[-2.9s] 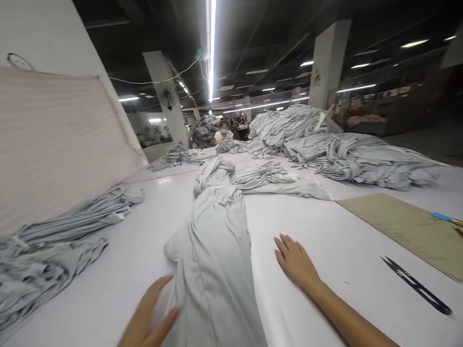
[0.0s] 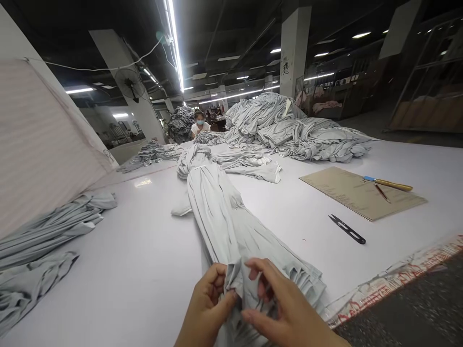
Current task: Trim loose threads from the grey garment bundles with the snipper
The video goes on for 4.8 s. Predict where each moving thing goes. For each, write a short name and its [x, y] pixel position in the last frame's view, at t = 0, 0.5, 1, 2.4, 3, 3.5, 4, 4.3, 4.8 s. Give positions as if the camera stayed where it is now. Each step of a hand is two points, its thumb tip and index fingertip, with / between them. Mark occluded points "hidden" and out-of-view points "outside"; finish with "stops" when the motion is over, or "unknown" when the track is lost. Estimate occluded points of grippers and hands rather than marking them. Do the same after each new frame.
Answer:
grey garment bundle tied with white strip: [226, 229] [226, 232] [228, 231] [240, 237] [235, 234] stops
black thread snipper: [348, 229] [348, 229] [348, 229] [378, 274] [297, 331] [298, 346] [304, 324] [322, 329] [290, 335]
right hand: [250, 307]/[242, 280] [285, 285]/[279, 284] [313, 262]/[304, 258] [351, 264]/[362, 283] [301, 333]/[290, 333] outside [293, 319]/[291, 321] [300, 319]/[305, 331] [282, 331]/[289, 346]

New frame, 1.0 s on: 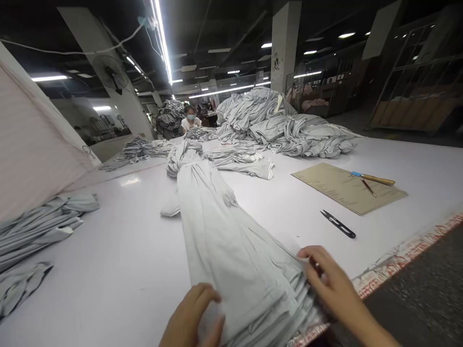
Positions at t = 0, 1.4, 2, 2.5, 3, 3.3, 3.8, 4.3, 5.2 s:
grey garment bundle tied with white strip: [221, 231] [234, 238] [228, 235] [227, 233] [227, 232] [227, 233] [225, 234] stops
black thread snipper: [339, 225] [371, 270] [295, 336] outside [302, 328] [321, 332] [288, 340] [330, 307] [316, 319]
right hand: [308, 260]/[299, 255] [347, 261]/[356, 280] [299, 338]/[289, 340] outside [291, 324]/[289, 327] [299, 325]/[304, 336] [280, 338]/outside [314, 311]/[315, 313] [303, 316]/[303, 323]

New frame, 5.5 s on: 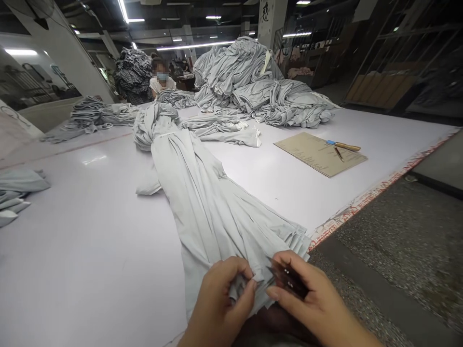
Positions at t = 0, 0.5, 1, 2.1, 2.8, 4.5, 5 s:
black thread snipper: [288, 278] [268, 298] [260, 304] [261, 288] [260, 292] [310, 255] [307, 255]
left hand: [250, 280]/[251, 286] [232, 287]/[239, 267] [232, 301]/[242, 274] [229, 258]/[226, 293] [230, 259]/[226, 295] unknown
right hand: [270, 280]/[272, 277] [265, 303]/[260, 308] [251, 310]/[250, 303] [252, 292]/[253, 294] [252, 292]/[252, 295] [292, 258]/[292, 258] [292, 251]/[292, 260]

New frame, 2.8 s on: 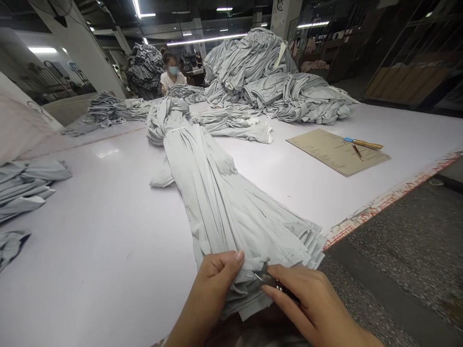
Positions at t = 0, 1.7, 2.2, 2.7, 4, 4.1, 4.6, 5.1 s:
grey garment bundle tied with white strip: [216, 196] hidden [223, 189] [222, 182] [227, 193] stops
black thread snipper: [275, 284] [328, 252] [325, 252] [330, 244] [301, 296] [300, 301] [303, 275] [300, 289]
right hand: [267, 284]/[266, 287] [309, 254]/[308, 254] [309, 246]/[308, 255] [318, 243]/[313, 251] [293, 296]/[287, 305] [292, 297]/[287, 304] [292, 273]/[288, 278] [287, 293]/[285, 296]

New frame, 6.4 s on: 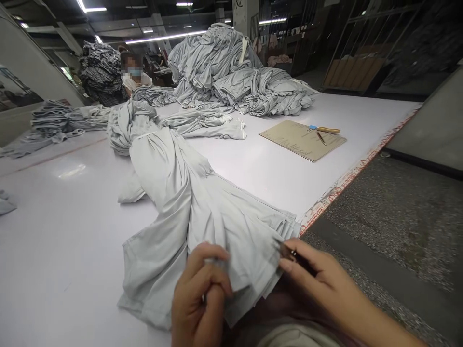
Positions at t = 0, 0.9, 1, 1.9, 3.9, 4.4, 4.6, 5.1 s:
black thread snipper: [294, 255] [285, 285] [289, 289] [278, 287] [303, 247] [291, 261] [285, 263] [263, 274]
left hand: [223, 271]/[235, 294] [252, 269]/[257, 262] [253, 270]/[261, 267] [253, 274]/[251, 275] unknown
right hand: [280, 259]/[281, 268] [286, 289]/[277, 292] [281, 294]/[279, 297] [270, 283]/[266, 284] [291, 251]/[291, 250] [277, 265]/[282, 270] [271, 265]/[273, 268] [258, 280]/[249, 283]

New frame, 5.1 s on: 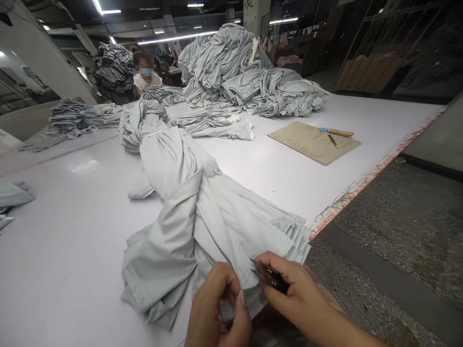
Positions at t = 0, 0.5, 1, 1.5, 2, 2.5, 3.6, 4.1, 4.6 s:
black thread snipper: [271, 278] [278, 299] [271, 297] [278, 279] [261, 287] [260, 285] [303, 260] [273, 285] [273, 303]
left hand: [243, 289]/[240, 305] [243, 286]/[244, 272] [245, 289]/[240, 275] [226, 260]/[223, 294] [231, 262]/[222, 298] [235, 266]/[239, 298] [259, 259]/[258, 268] [241, 284]/[244, 271] [241, 290]/[250, 273]
right hand: [266, 284]/[256, 286] [265, 303]/[262, 302] [259, 303]/[263, 306] [261, 283]/[270, 291] [251, 289]/[265, 302] [255, 287]/[262, 297] [281, 264]/[286, 264] [273, 287]/[266, 293] [266, 314]/[267, 313]

